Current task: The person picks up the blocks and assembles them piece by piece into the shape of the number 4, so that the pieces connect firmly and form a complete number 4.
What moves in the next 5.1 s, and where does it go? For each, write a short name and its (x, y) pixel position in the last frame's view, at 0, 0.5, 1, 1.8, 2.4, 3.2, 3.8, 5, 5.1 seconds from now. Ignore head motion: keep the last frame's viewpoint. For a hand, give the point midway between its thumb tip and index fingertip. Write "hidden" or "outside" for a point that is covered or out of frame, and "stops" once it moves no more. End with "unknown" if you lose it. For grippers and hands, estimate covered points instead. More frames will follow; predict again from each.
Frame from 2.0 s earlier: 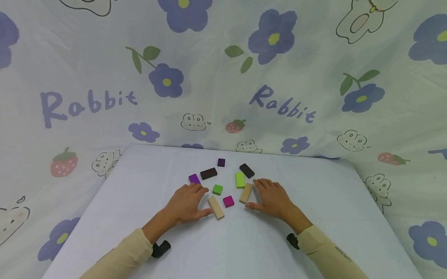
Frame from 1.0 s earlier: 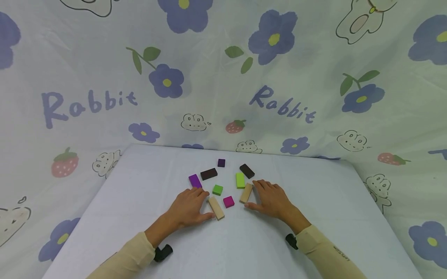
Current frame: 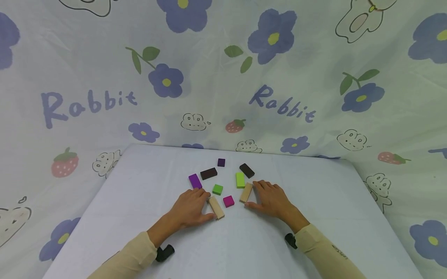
long natural wood block: (216, 207) (216, 207) (216, 207) (216, 207) (217, 207) (217, 207) (220, 210) (237, 197) (237, 196)
long natural wood block: (246, 193) (246, 193) (246, 193) (246, 193) (246, 193) (246, 194) (248, 196) (251, 200) (250, 201)
left hand: (204, 208) (205, 209) (207, 209) (208, 209) (209, 209) (208, 208) (213, 212) (229, 198) (229, 196)

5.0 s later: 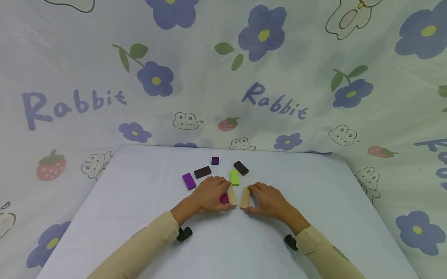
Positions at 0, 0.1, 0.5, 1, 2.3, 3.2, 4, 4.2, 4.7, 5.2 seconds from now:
long natural wood block: (231, 195) (231, 194) (233, 192) (227, 192) (221, 191) stops
long natural wood block: (245, 198) (244, 199) (244, 200) (240, 203) (225, 215) (223, 216) stops
small magenta square block: (224, 199) (223, 198) (225, 197) (220, 197) (212, 195) stops
left hand: (224, 196) (223, 195) (225, 193) (219, 193) (212, 191) (214, 193) stops
right hand: (239, 201) (238, 202) (238, 203) (234, 206) (218, 216) stops

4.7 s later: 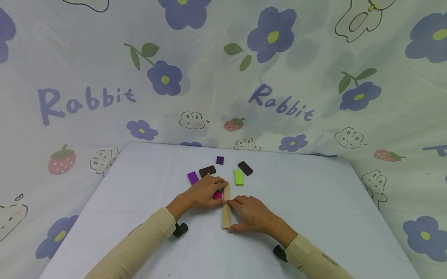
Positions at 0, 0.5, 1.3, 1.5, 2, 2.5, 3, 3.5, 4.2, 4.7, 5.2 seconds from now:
left hand: (219, 194) (219, 194) (219, 194) (220, 193) (218, 203) (218, 209) stops
right hand: (220, 217) (220, 217) (219, 218) (220, 217) (227, 208) (234, 189) (232, 172) (227, 164) (219, 160) (215, 161) (214, 161)

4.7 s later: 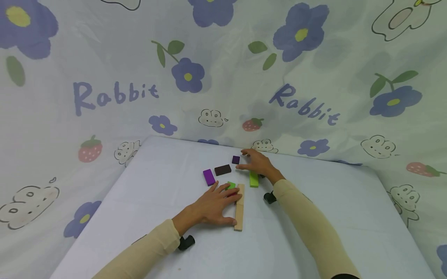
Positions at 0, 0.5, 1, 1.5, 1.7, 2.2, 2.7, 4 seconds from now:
small dark purple square block: (236, 160) (236, 160) (236, 160) (238, 160) (239, 161) (241, 169) (243, 179) (245, 186)
right hand: (231, 160) (230, 160) (230, 161) (231, 161) (232, 162) (234, 170) (237, 180) (239, 187)

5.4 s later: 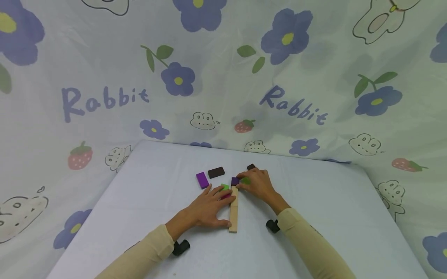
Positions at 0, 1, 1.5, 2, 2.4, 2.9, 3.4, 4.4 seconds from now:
right hand: (230, 183) (230, 183) (230, 183) (230, 183) (233, 179) (242, 178) (249, 179) (242, 179)

